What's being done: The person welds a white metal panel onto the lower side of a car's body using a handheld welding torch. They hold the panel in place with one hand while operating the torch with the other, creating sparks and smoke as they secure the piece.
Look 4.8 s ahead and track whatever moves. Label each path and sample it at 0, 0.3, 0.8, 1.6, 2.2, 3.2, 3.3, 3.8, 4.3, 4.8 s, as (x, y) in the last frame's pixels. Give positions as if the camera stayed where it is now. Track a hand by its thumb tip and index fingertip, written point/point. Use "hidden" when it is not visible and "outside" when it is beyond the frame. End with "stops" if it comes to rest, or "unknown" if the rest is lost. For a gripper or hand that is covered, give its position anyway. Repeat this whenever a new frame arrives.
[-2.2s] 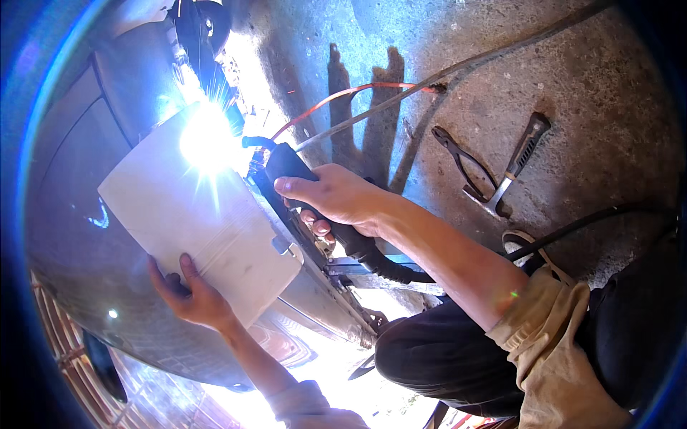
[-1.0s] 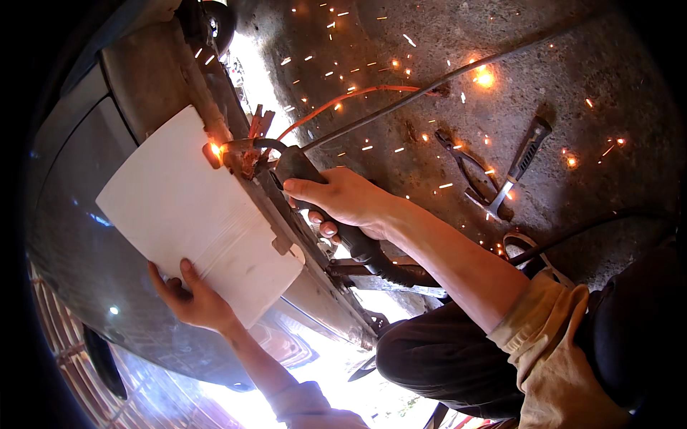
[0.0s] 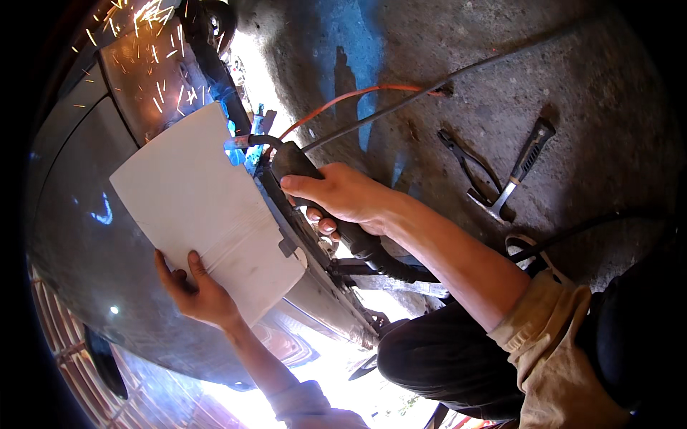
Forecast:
white plastic panel: (208, 212) (208, 212) (210, 214) (199, 217) (198, 220) (208, 221) (208, 220) (207, 222) (199, 227) (280, 273)
black welding torch: (309, 191) (311, 192) (314, 193) (315, 192) (312, 191) (313, 195) (313, 195) (314, 196) (338, 184) (359, 166)
left hand: (189, 253)/(157, 251) (191, 252)/(160, 252) (194, 252)/(165, 251) (182, 263)/(152, 264) (181, 266)/(153, 270) (191, 260)/(160, 258) (191, 259)/(160, 259) (190, 262)/(159, 263) (180, 275)/(152, 278) (248, 280)/(222, 259)
right hand: (282, 182)/(296, 207) (284, 182)/(298, 207) (284, 186)/(301, 206) (287, 183)/(301, 206) (284, 180)/(298, 207) (284, 184)/(299, 210) (284, 185)/(299, 210) (286, 185)/(298, 210) (315, 171)/(322, 199) (340, 153)/(343, 183)

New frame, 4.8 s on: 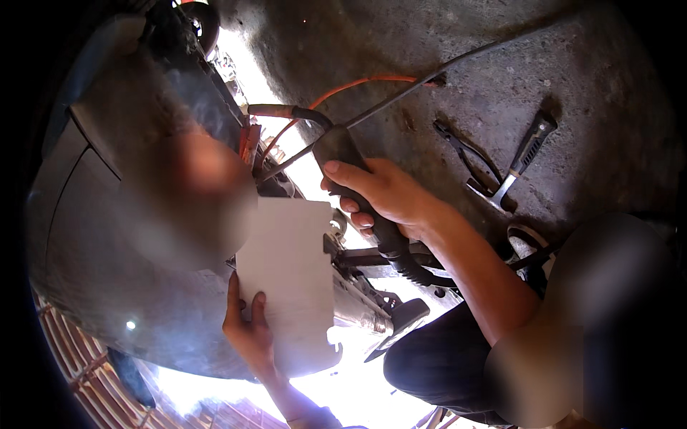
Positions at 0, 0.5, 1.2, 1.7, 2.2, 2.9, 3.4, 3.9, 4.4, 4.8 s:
white plastic panel: (284, 279) (261, 259) (269, 216) (330, 259) (265, 205) (281, 310) (247, 306) (243, 284) (251, 258) (254, 254)
black welding torch: (349, 177) (340, 166) (338, 109) (346, 110) (336, 123) (350, 211) (333, 227) stops
left hand: (255, 290)/(229, 271) (239, 296)/(197, 284) (264, 267)/(230, 254) (287, 261)/(269, 247) (264, 263)/(252, 256) (272, 344)/(265, 341) (230, 341)/(229, 331) (230, 325)/(233, 321) (235, 299)/(230, 300) (238, 292)/(233, 293)
right hand: (328, 167)/(334, 195) (315, 166)/(331, 198) (305, 105)/(335, 154) (302, 112)/(314, 151) (291, 133)/(324, 165) (327, 213)/(341, 224) (309, 229)/(325, 243) (308, 232)/(324, 246) (312, 228)/(325, 243) (313, 228)/(327, 244)

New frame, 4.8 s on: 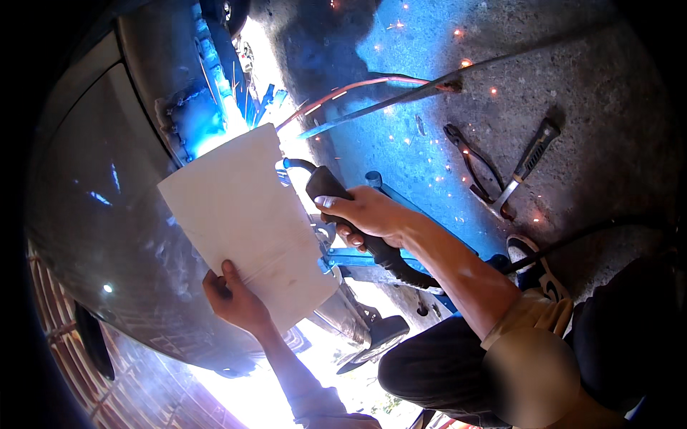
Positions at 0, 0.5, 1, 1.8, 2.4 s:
white plastic panel: (249, 225) (246, 228) (222, 250) (243, 226) (245, 227)
left hand: (225, 260)/(218, 264) (219, 269)/(214, 274) (197, 291)/(198, 294) (219, 266)/(213, 271) (222, 262)/(215, 268)

